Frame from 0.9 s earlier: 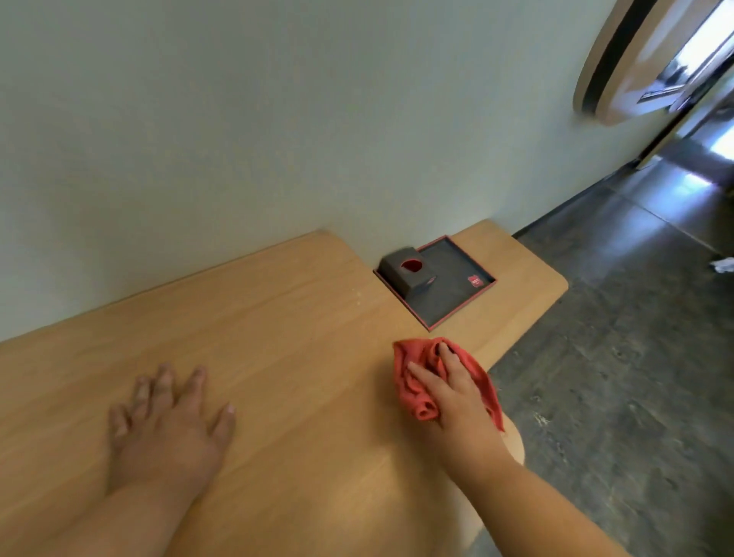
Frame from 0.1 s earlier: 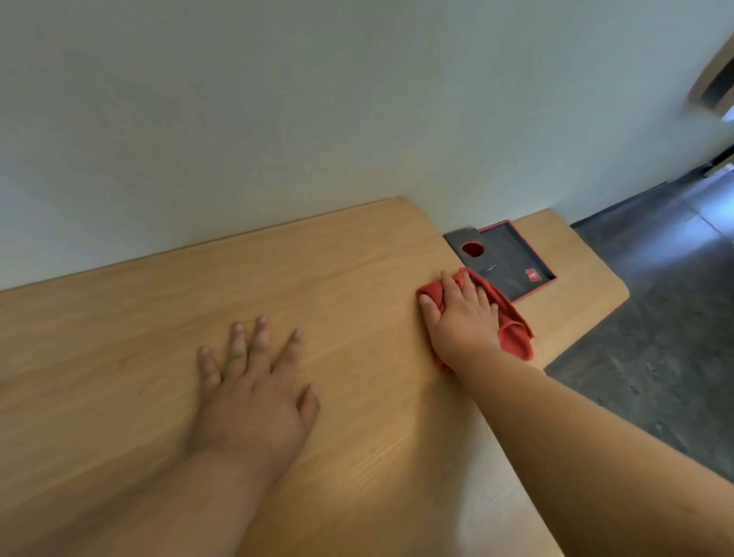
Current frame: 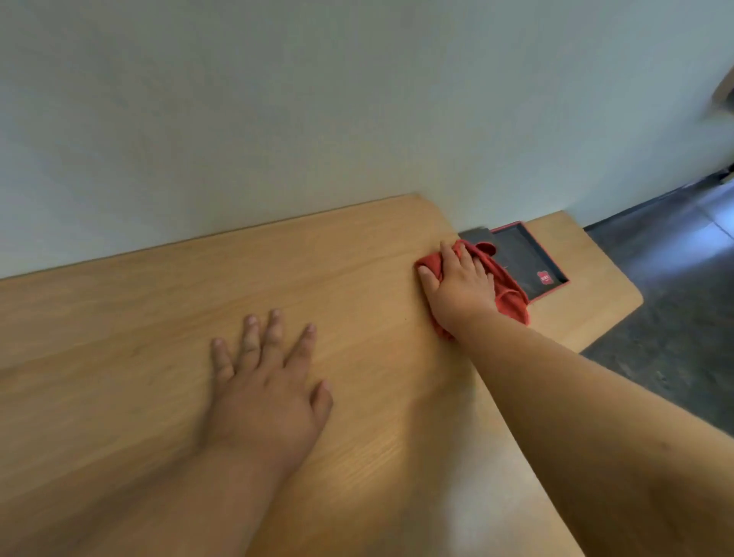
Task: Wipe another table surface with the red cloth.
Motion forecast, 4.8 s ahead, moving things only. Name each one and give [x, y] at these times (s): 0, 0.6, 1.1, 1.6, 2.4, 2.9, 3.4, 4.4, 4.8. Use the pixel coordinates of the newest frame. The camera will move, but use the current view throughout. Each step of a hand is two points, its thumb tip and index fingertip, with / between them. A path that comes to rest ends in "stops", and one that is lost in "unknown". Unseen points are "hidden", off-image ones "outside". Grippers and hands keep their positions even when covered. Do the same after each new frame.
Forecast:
red cloth: [473, 288] [433, 249] [539, 430] [455, 277] [477, 363] [538, 426] [421, 243] [506, 358] [472, 395]
left hand: [326, 374]/[306, 312] [328, 375]/[308, 314] [340, 382]/[309, 319] [339, 379]/[311, 314] [341, 383]/[313, 322] [343, 385]/[313, 322] [342, 382]/[312, 314] [337, 395]/[313, 328] [417, 380]/[418, 380]
right hand: [422, 266]/[444, 243] [388, 243]/[401, 221] [487, 419]/[496, 379] [407, 259]/[448, 236] [428, 362]/[431, 326] [479, 401]/[498, 365] [371, 232]/[389, 213] [463, 335]/[450, 324] [564, 342]/[470, 330]

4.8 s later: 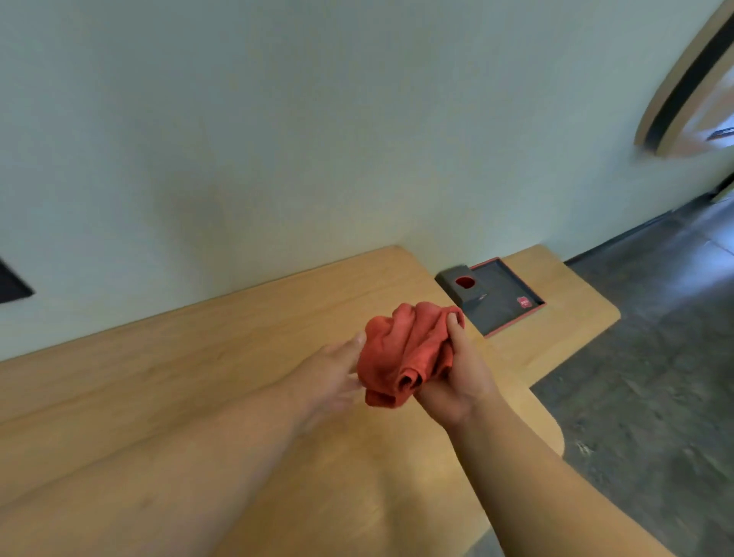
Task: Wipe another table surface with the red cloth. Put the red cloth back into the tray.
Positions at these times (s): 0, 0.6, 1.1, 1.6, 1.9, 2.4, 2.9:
red cloth: [407, 350] [474, 433] outside outside [713, 294] [565, 263] [490, 281]
left hand: [370, 335]/[377, 344] [473, 390]/[452, 349] outside outside [714, 286]/[689, 275] [557, 265]/[550, 252] [485, 283]/[475, 280]
right hand: [448, 315]/[404, 317] [516, 417]/[494, 380] outside outside [722, 288]/[708, 282] [572, 255]/[562, 252] [493, 271]/[491, 271]

